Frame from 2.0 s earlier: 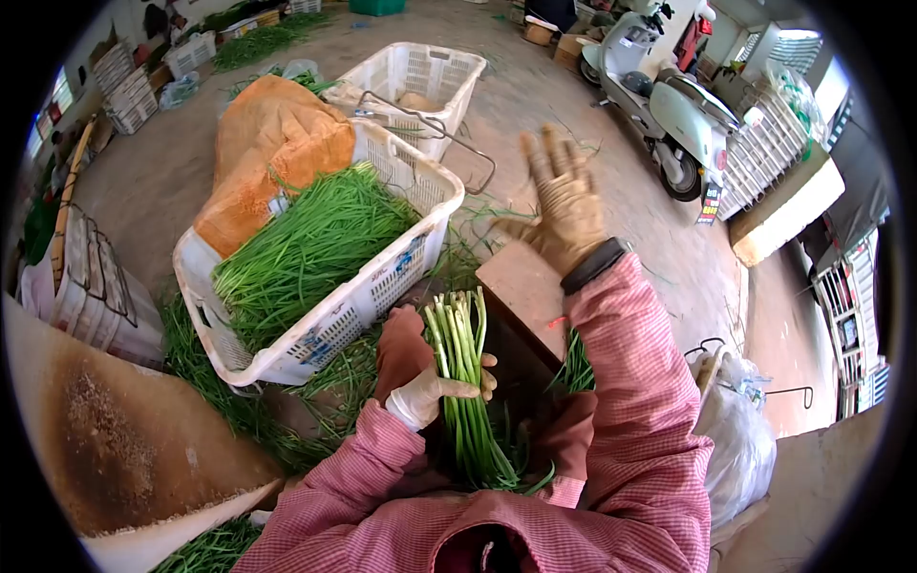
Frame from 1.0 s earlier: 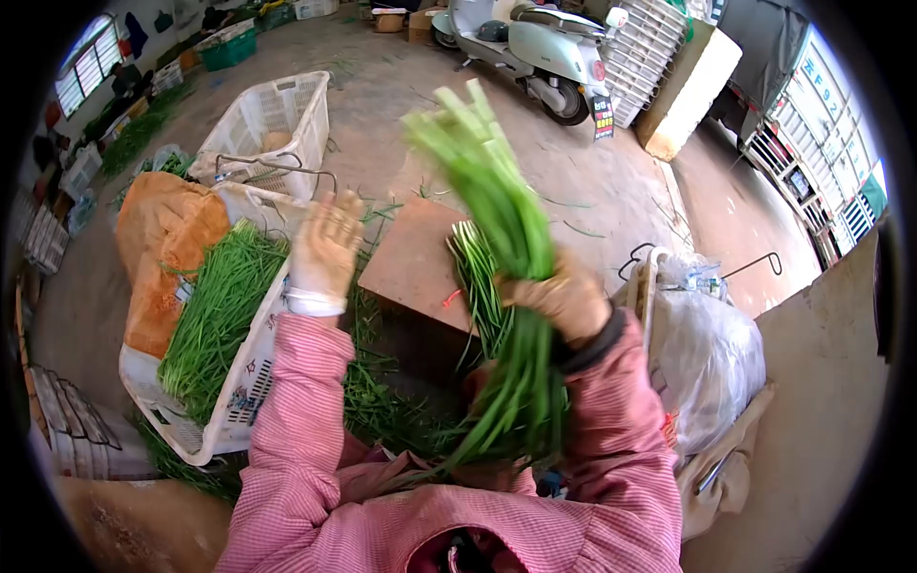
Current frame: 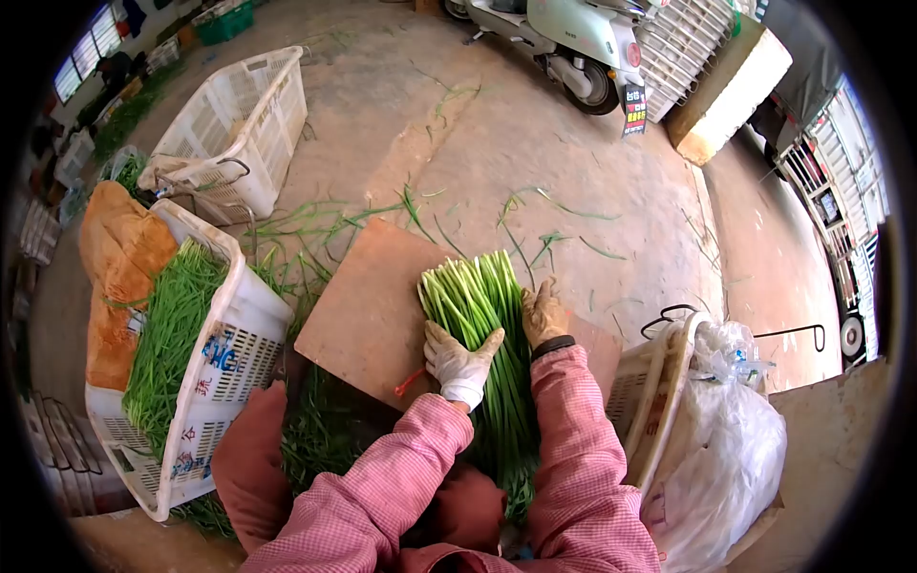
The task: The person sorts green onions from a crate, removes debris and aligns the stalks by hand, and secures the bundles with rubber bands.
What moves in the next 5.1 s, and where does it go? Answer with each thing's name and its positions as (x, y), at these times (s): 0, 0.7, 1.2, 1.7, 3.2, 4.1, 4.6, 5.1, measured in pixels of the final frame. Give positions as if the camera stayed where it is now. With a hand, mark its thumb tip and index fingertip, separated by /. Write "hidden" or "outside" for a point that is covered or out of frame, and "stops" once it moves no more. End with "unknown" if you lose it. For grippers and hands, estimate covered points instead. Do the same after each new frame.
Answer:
bunch of green onions: (487, 344) (482, 363) (482, 363) (482, 363) (482, 363) (492, 374) (485, 377) (481, 380)
red tie band: (410, 382) (418, 377) (408, 377) (417, 386) (417, 359) (472, 327) (445, 349) (446, 349)
left hand: (500, 335)/(427, 325) (446, 367)/(392, 341) (401, 375)/(398, 366) (422, 390)/(422, 366) (405, 367)/(403, 356) (449, 342)/(442, 338) (443, 354)/(438, 350) (446, 358)/(443, 351)
right hand: (524, 290)/(540, 283) (553, 313)/(554, 310) (539, 324)/(546, 330) (542, 328)/(549, 330) (532, 317)/(529, 317) (490, 338)/(482, 330) (461, 353)/(455, 348) (461, 352)/(455, 349)

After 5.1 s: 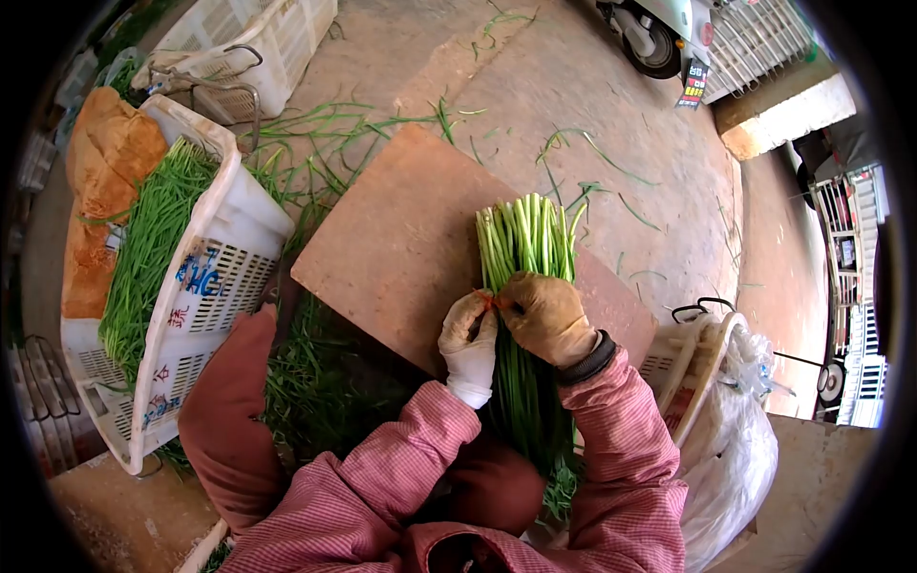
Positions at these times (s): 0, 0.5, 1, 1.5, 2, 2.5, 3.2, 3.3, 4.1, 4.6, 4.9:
bunch of green onions: (527, 344) (536, 331) (529, 331) (529, 322) (527, 328) (526, 349) (524, 334) (520, 341) (650, 351) (625, 365) (462, 286)
red tie band: (490, 299) (529, 308) (516, 303) (517, 296) (542, 312) (540, 311) (537, 310) (529, 316) (522, 333) (472, 345) (429, 278)
left hand: (487, 309)/(486, 300) (498, 302)/(500, 302) (482, 284)/(484, 276) (485, 282)/(488, 275) (523, 329)/(523, 323) (541, 314)/(539, 310) (526, 303)/(486, 263) (515, 303)/(484, 265) (500, 365)/(580, 349) (517, 354)/(588, 338) (464, 441)/(462, 409)
right hand: (512, 307)/(505, 302) (604, 286)/(615, 262) (570, 306)/(561, 279) (565, 288)/(558, 276) (516, 341)/(547, 286) (530, 327)/(539, 299) (555, 312)/(543, 308) (550, 313)/(539, 309) (543, 303)/(551, 294) (464, 311)/(475, 302) (442, 294)/(430, 278)

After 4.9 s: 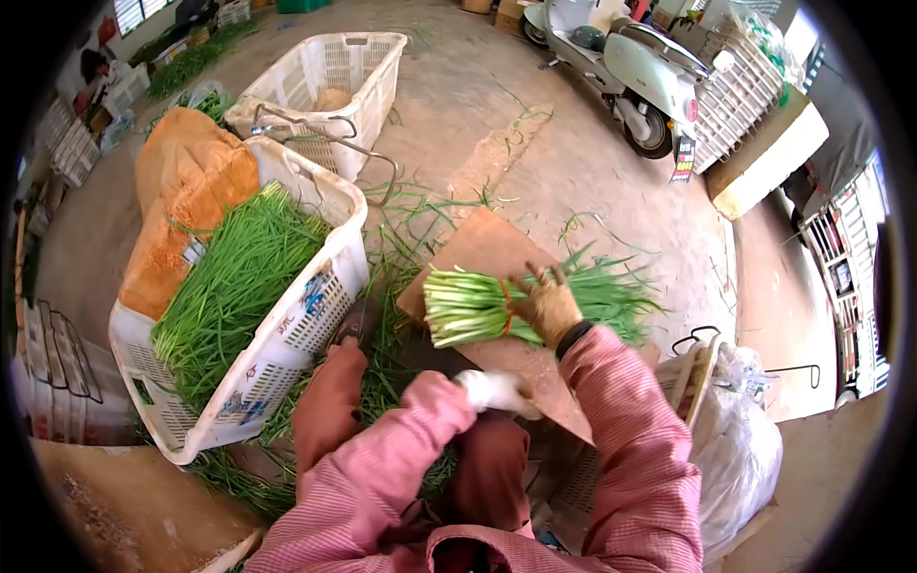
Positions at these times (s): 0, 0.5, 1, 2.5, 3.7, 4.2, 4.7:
bunch of green onions: (533, 305) (556, 317) (569, 318) stops
red tie band: (506, 307) (508, 332) (515, 259) (548, 297) (522, 317) stops
left hand: (534, 414)/(527, 399) (487, 351)/(491, 297) (498, 360)/(488, 324) (543, 324)/(529, 293) (557, 336)/(562, 326) (550, 331)/(549, 326) (552, 329)/(550, 323)
right hand: (520, 311)/(510, 303) (512, 345)/(506, 354) (507, 264)/(504, 261) (570, 339)/(576, 322) (598, 363)/(605, 342) (596, 334)/(595, 330) (570, 337)/(568, 339)

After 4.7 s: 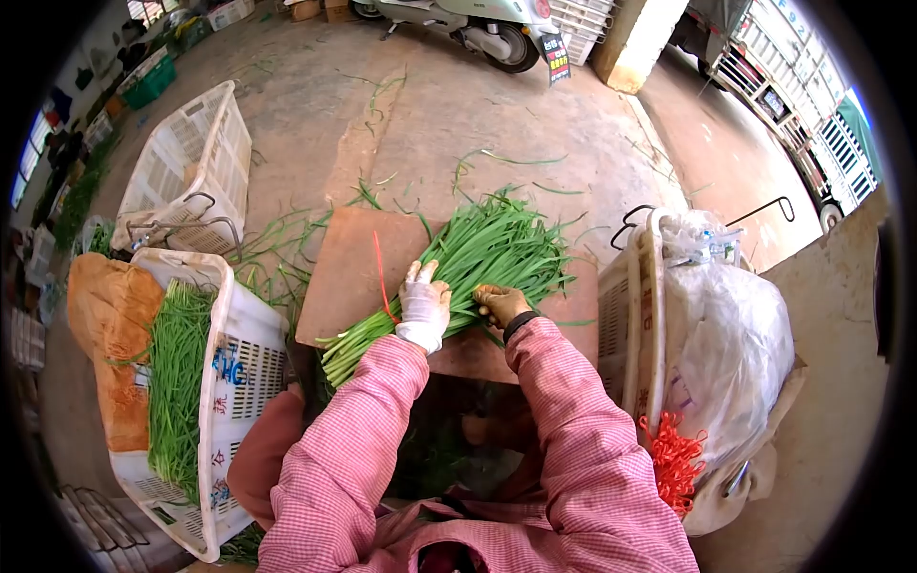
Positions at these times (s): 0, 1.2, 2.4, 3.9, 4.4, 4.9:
left hand: (448, 295)/(444, 289) (442, 308)/(441, 296) (444, 292)/(429, 289) (450, 296)/(431, 288) (456, 308)/(436, 284) (449, 309)/(433, 268)

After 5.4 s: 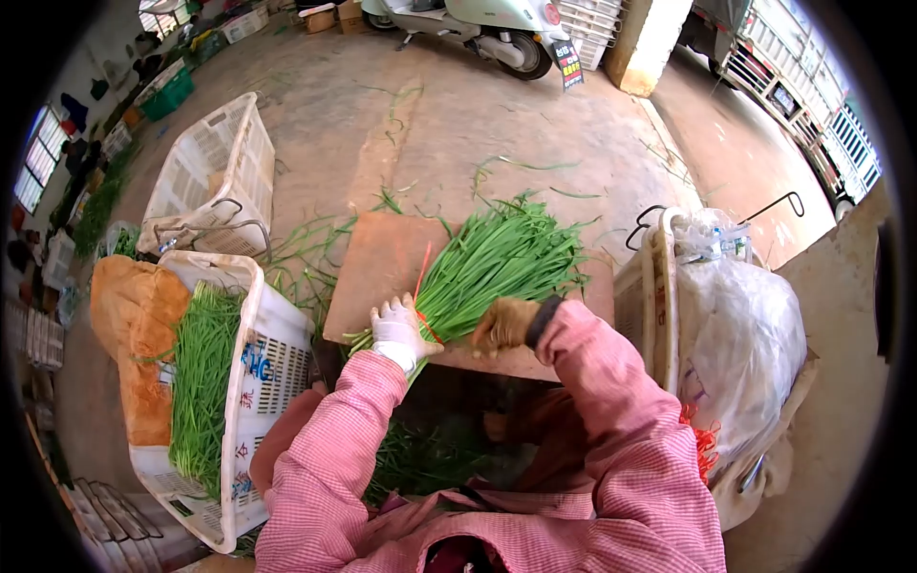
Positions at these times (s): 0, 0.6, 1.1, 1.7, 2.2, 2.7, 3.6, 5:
bunch of green onions: (473, 284) (462, 296) (449, 220) (488, 393) (276, 447) (129, 540) outside outside
red tie band: (423, 315) (429, 373) (403, 356) (345, 313) (189, 348) hidden hidden outside
left hand: (435, 346)/(403, 291) (450, 382)/(427, 342) (438, 307)/(422, 271) (367, 352)/(318, 317) (243, 432)/(245, 399) unknown
right hand: (482, 345)/(470, 348) (442, 350)/(451, 329) (422, 272)/(425, 242) (470, 359)/(470, 307) (435, 527)/(381, 543) (140, 538)/(59, 398) outside (301, 461)/(278, 480)

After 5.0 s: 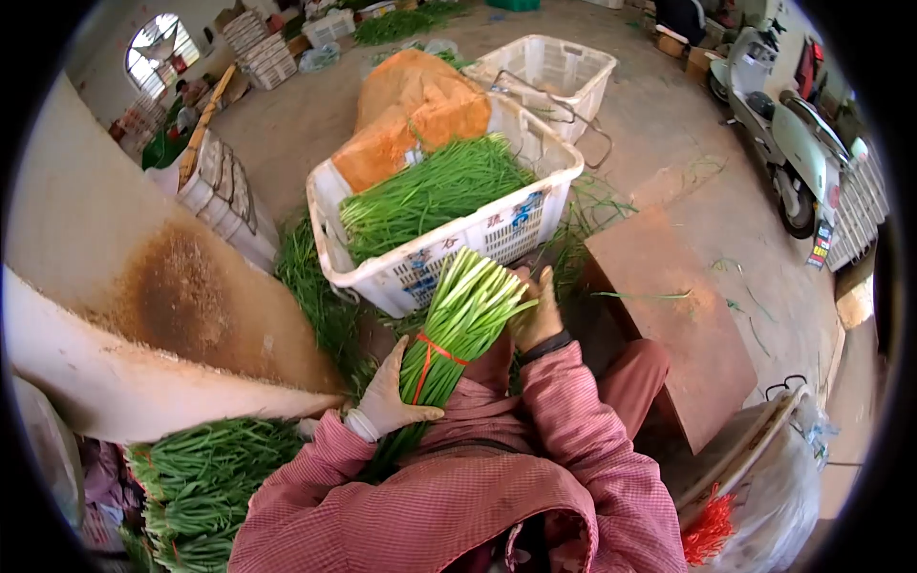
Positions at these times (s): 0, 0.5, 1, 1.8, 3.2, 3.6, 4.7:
bunch of green onions: (437, 358) (425, 358) (422, 362) (426, 357) (411, 355) (361, 385) (537, 350)
red tie band: (434, 350) (429, 347) (430, 349) (429, 349) (425, 349) (383, 349) (512, 377)
left hand: (440, 415)/(402, 337) (426, 428)/(383, 349) (400, 375)/(392, 362) (398, 365)/(387, 345) (430, 397)/(373, 334) (417, 331)/(402, 329) (526, 399)/(525, 332)
right hand: (552, 271)/(508, 269) (436, 370)/(452, 372) (465, 320)/(476, 326) (561, 292)/(569, 282) (457, 375)/(449, 381) (393, 328)/(391, 348) (605, 316)/(593, 287)

